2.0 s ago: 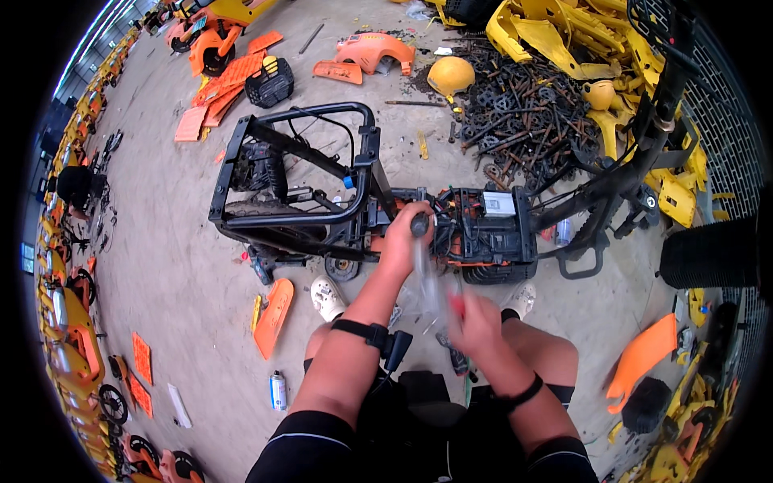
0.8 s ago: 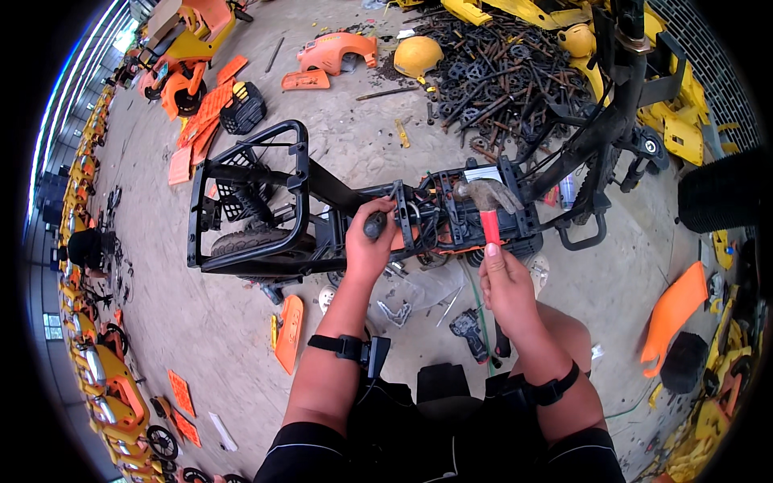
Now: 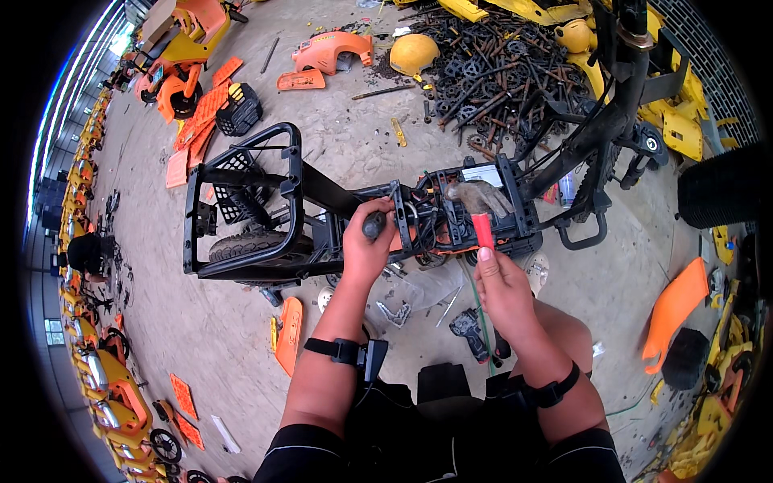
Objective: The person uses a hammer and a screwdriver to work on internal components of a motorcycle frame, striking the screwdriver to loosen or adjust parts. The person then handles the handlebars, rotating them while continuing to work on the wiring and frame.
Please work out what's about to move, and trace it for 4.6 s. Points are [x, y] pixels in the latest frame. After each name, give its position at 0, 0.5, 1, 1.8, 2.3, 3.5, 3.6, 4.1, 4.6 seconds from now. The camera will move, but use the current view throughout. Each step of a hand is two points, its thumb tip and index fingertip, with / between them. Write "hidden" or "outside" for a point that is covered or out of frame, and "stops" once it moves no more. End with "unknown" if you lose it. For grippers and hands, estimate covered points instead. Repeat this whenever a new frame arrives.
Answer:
claw hammer with red and black handle: [484, 240] [480, 240] [453, 260] [484, 234] hidden [469, 255] [468, 255] [450, 258] [455, 266]
black-handled screwdriver: [376, 223] [376, 222] [380, 221] [361, 225] [368, 220] [400, 217] stops
left hand: [391, 215]/[387, 208] [391, 214]/[387, 207] [395, 216]/[389, 208] [377, 217]/[373, 208] [386, 212]/[381, 204] [406, 223]/[397, 204] [406, 221]/[397, 202] [408, 216]/[398, 202] [412, 220]/[403, 205]
right hand: [483, 251]/[474, 277] [480, 252]/[472, 278] [448, 274]/[454, 277] [479, 247]/[478, 271] unknown

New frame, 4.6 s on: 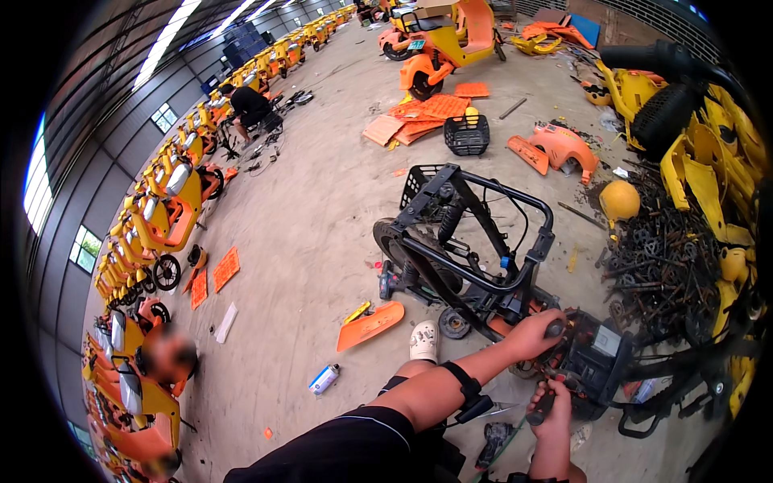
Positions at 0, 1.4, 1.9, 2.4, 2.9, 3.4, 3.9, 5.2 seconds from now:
black-handled screwdriver: [554, 328] [544, 356] [543, 354] [541, 353] [547, 350] [552, 333] [552, 326] [545, 327]
left hand: [560, 335]/[564, 321] [543, 367]/[553, 351] [543, 362]/[550, 350] [542, 359]/[549, 349] [556, 352]/[563, 343] [562, 339]/[558, 323] [564, 330]/[564, 313] [556, 329]/[556, 318]

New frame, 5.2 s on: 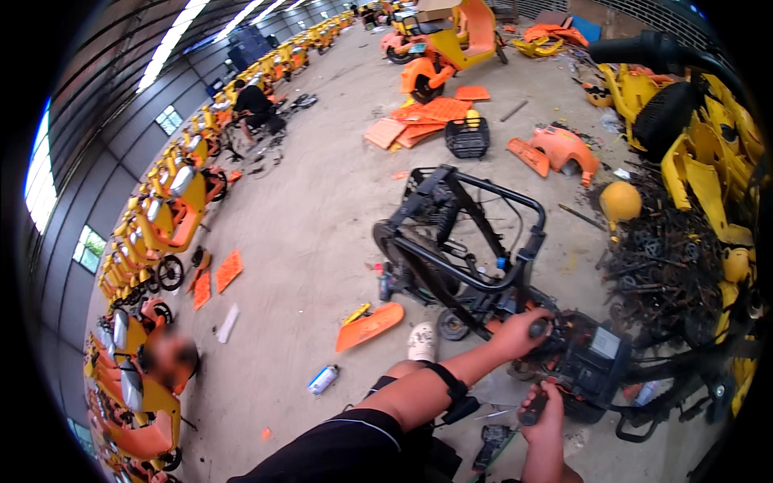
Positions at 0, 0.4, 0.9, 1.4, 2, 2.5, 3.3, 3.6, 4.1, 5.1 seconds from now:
claw hammer with red and black handle: [546, 388] [538, 385] [540, 379] [539, 384] [531, 383] [521, 382] [492, 384] [499, 386] [521, 392] [550, 389]
black-handled screwdriver: [539, 327] [534, 330] [535, 325] [534, 326] [528, 334] [513, 341] [488, 346] [500, 348] [532, 349] [526, 296]
left hand: [550, 329]/[550, 318] [543, 333]/[542, 319] [545, 325]/[544, 312] [548, 325]/[545, 314] [544, 335]/[542, 324] [530, 342]/[529, 330] [504, 345]/[502, 332] [516, 347]/[513, 335] [545, 351]/[540, 342] [546, 295]/[545, 293]
right hand: [545, 383]/[537, 390] [539, 378]/[531, 387] [541, 375]/[530, 382] [543, 378]/[529, 384] [534, 378]/[523, 383] [521, 375]/[518, 379] [490, 379]/[486, 382] [498, 379]/[494, 383] [523, 380]/[518, 386] [549, 382]/[539, 386]

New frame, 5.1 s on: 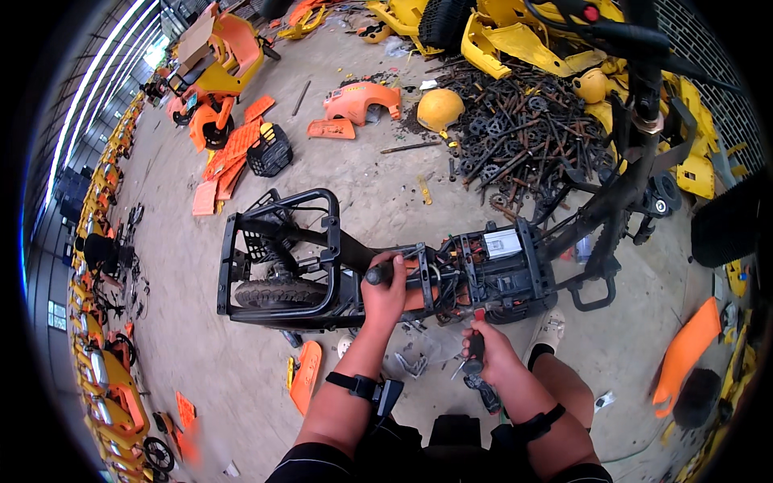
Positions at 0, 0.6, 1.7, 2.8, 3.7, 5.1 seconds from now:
claw hammer with red and black handle: [478, 326] [470, 328] [459, 326] [459, 330] [472, 335] [471, 327]
black-handled screwdriver: [382, 273] [402, 287] [406, 300] [385, 306] [397, 300] [403, 293]
left hand: [400, 258]/[399, 256] [413, 279]/[404, 272] [410, 297]/[399, 286] [394, 290]/[387, 282] [413, 285]/[409, 272] [419, 280]/[415, 266]
right hand: [473, 322]/[467, 331] [466, 320]/[460, 333] [455, 321]/[451, 333] [451, 323]/[450, 333] [465, 330]/[460, 341] [463, 324]/[460, 335]

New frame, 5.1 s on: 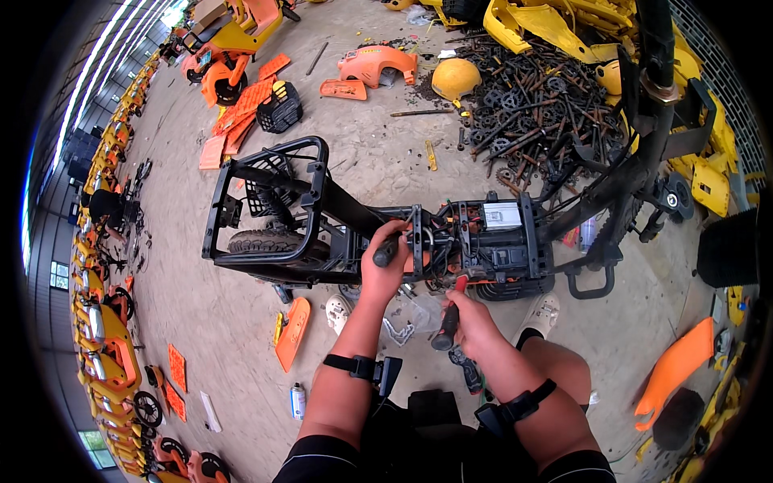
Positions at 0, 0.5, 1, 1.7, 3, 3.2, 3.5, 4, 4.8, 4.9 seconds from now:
claw hammer with red and black handle: [457, 296] [457, 293] [461, 271] [439, 307] [492, 287] [480, 281] [470, 279] [447, 238] [438, 236] [439, 235]
black-handled screwdriver: [388, 250] [391, 248] [401, 247] [405, 236] [371, 239] [373, 236] [374, 265] [277, 271] [280, 281] [281, 281]
left hand: [406, 238]/[404, 224] [408, 237]/[407, 224] [415, 236]/[413, 228] [416, 232]/[411, 223] [394, 227]/[394, 219] [396, 225]/[397, 217] [399, 257]/[396, 245] [310, 259]/[300, 234] [308, 266]/[298, 280] [311, 265]/[300, 280]
right hand: [448, 291]/[444, 303] [448, 289]/[443, 300] [451, 283]/[446, 281] [431, 323]/[442, 311] [474, 274]/[476, 296] [465, 277]/[468, 292] [456, 275]/[456, 287] [436, 229]/[444, 241] [429, 233]/[443, 240] [431, 231]/[445, 237]

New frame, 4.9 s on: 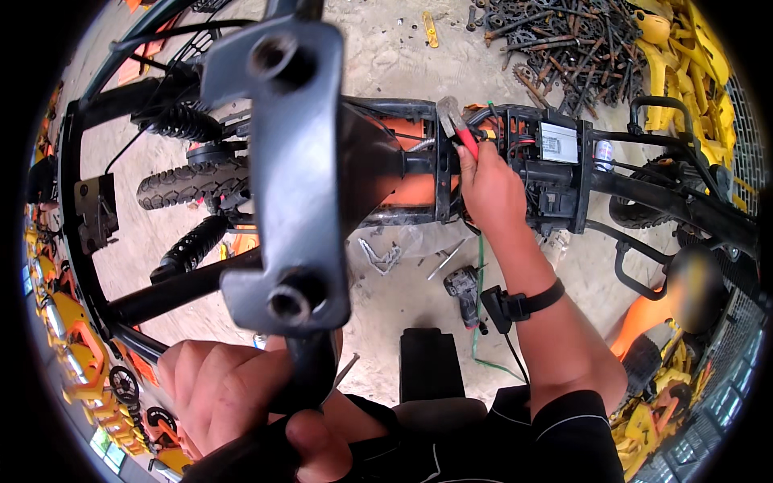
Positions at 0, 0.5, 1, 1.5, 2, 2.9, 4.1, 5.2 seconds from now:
claw hammer with red and black handle: [475, 157] [488, 144] [474, 172] [497, 138] [482, 166] [497, 146] [511, 313] [538, 295]
black-handled screwdriver: [263, 453] [265, 463] [260, 471] [266, 466] [264, 474] [265, 462] [232, 336] [503, 350]
left hand: [323, 403]/[277, 369] [337, 399]/[282, 373] [333, 386]/[287, 369] [334, 370]/[291, 362] [338, 390]/[290, 362] [321, 382]/[281, 345] [294, 315]/[262, 278] [490, 347]/[504, 323]
right hand: [463, 151]/[481, 160] [474, 150]/[493, 154] [470, 160]/[489, 160] [480, 140]/[499, 142] [468, 158]/[485, 160] [485, 146]/[502, 156] [502, 315]/[496, 321] [544, 300]/[530, 294]

